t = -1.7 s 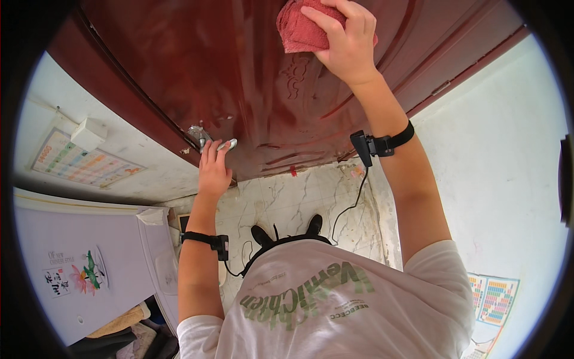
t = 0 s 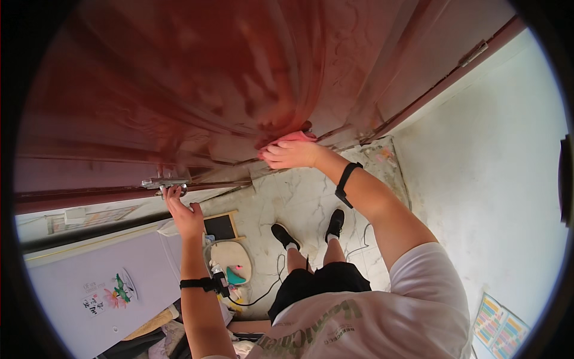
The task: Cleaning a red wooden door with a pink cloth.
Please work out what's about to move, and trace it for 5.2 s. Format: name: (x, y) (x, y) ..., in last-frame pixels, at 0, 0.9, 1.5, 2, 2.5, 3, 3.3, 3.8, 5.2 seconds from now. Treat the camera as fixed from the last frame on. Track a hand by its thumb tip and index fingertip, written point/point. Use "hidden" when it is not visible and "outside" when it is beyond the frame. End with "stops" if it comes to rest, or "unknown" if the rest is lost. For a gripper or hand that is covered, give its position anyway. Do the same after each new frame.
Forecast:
pink cloth: (287, 144) (437, 163) hidden hidden hidden hidden hidden hidden hidden
left hand: (189, 202)/(179, 186) (191, 186)/(181, 172) (96, 172)/(81, 158) unknown
right hand: (279, 156)/(269, 154) (434, 164)/(442, 145) unknown

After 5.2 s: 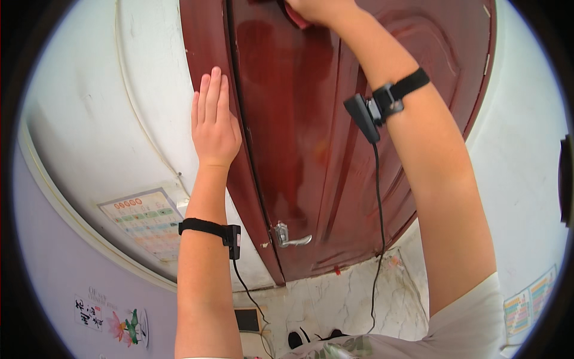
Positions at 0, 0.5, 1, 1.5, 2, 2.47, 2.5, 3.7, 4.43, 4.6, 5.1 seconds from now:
pink cloth: (298, 14) (277, 125) (294, 217) (306, 72) (294, 136) (286, 180) (289, 187) outside (253, 100) (275, 130) (289, 221)
left hand: (220, 107)/(224, 73) (219, 98)/(234, 69) (236, 103)/(262, 80) (231, 113)/(255, 85) (235, 106)/(259, 79) (246, 128)/(241, 91) (249, 133)/(234, 95) (252, 135)/(261, 103) (232, 123)/(230, 98) (231, 120)/(236, 96) (256, 132)/(274, 117)
right hand: outside (275, 130)/(254, 118) (288, 227)/(273, 222) (320, 74)/(288, 65) (309, 36)/(284, 12) (290, 187)/(271, 181) (288, 195)/(271, 190) outside (264, 91)/(250, 69) (273, 130)/(259, 116) (286, 225)/(269, 222)

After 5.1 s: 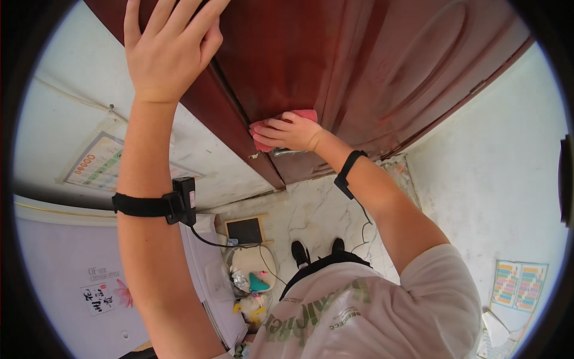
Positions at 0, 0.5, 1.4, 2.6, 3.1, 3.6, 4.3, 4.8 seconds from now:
pink cloth: (280, 127) (303, 112) (312, 137) (288, 169) (275, 168) (283, 167) (303, 144) (284, 151)
left hand: (202, 10)/outside (189, 13)/outside unknown
right hand: (275, 131)/(253, 130) (305, 118)/(286, 113) (309, 144)/(301, 132) (287, 162)/(296, 150) (281, 153)/(295, 152) (280, 156)/(293, 156) (300, 144)/(314, 135) (290, 150)/(279, 148)

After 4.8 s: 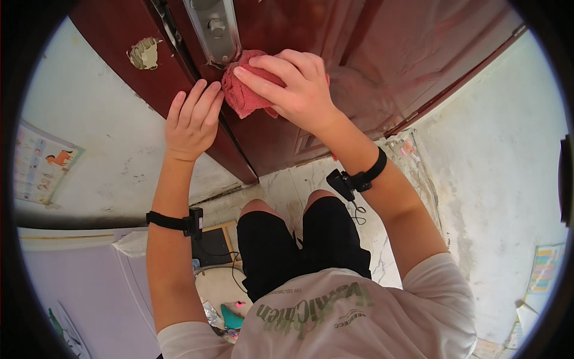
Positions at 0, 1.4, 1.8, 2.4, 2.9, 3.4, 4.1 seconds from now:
pink cloth: (254, 84) (278, 83) (270, 84) (265, 74) (255, 100) (277, 160) (286, 154)
left hand: (207, 101)/(222, 89) (209, 102)/(223, 82) (210, 98)/(225, 79) (206, 99)/(219, 81) (211, 105)/(221, 97) (243, 132)/(251, 125) (242, 133)/(249, 126)
right hand: (267, 87)/(241, 74) (293, 80)/(263, 70) (280, 91)/(263, 79) (270, 80)/(247, 78) (254, 107)/(234, 98) (266, 171)/(258, 168) (283, 161)/(272, 159)

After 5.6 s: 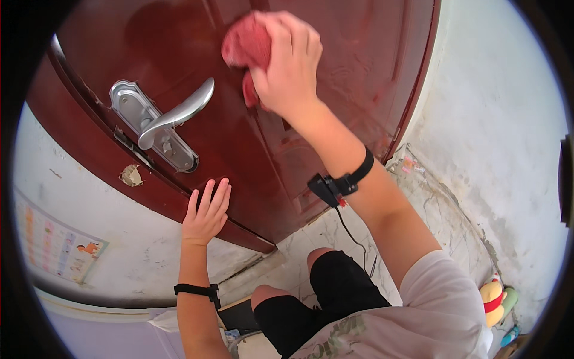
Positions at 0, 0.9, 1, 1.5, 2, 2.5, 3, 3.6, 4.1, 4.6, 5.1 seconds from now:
pink cloth: (249, 49) (237, 27) outside hidden outside hidden outside (315, 55) hidden (327, 66) outside
left hand: (216, 205)/(226, 183) (232, 244)/(233, 234) (226, 256)/(227, 249) (140, 160)/(147, 125) unknown
right hand: (256, 58)/(258, 14) (249, 45)/outside unknown

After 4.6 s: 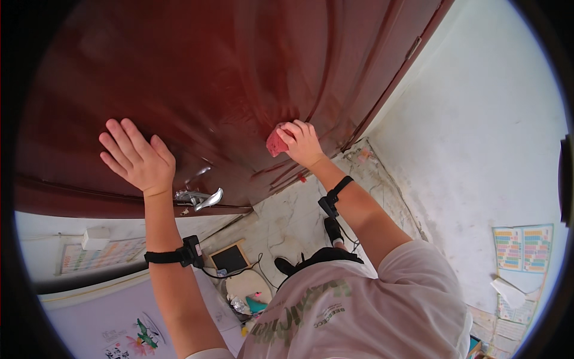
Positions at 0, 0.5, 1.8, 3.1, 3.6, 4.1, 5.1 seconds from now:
pink cloth: (279, 140) (323, 74) (305, 142) (294, 73) (149, 89) (170, 169) (195, 82)
left hand: (151, 131)/(123, 113) (146, 133)/(119, 117) (146, 133)/(114, 116) (184, 161)/(167, 138) (224, 204)/(214, 185) (227, 204)/(216, 188) (232, 205)/(217, 186)
right hand: (284, 140)/(276, 128) (323, 81)/(332, 54) (316, 130)/(321, 132) (316, 81)/(288, 50) (132, 49)/(64, 59) (174, 169)/(149, 179) (211, 73)/(178, 71)

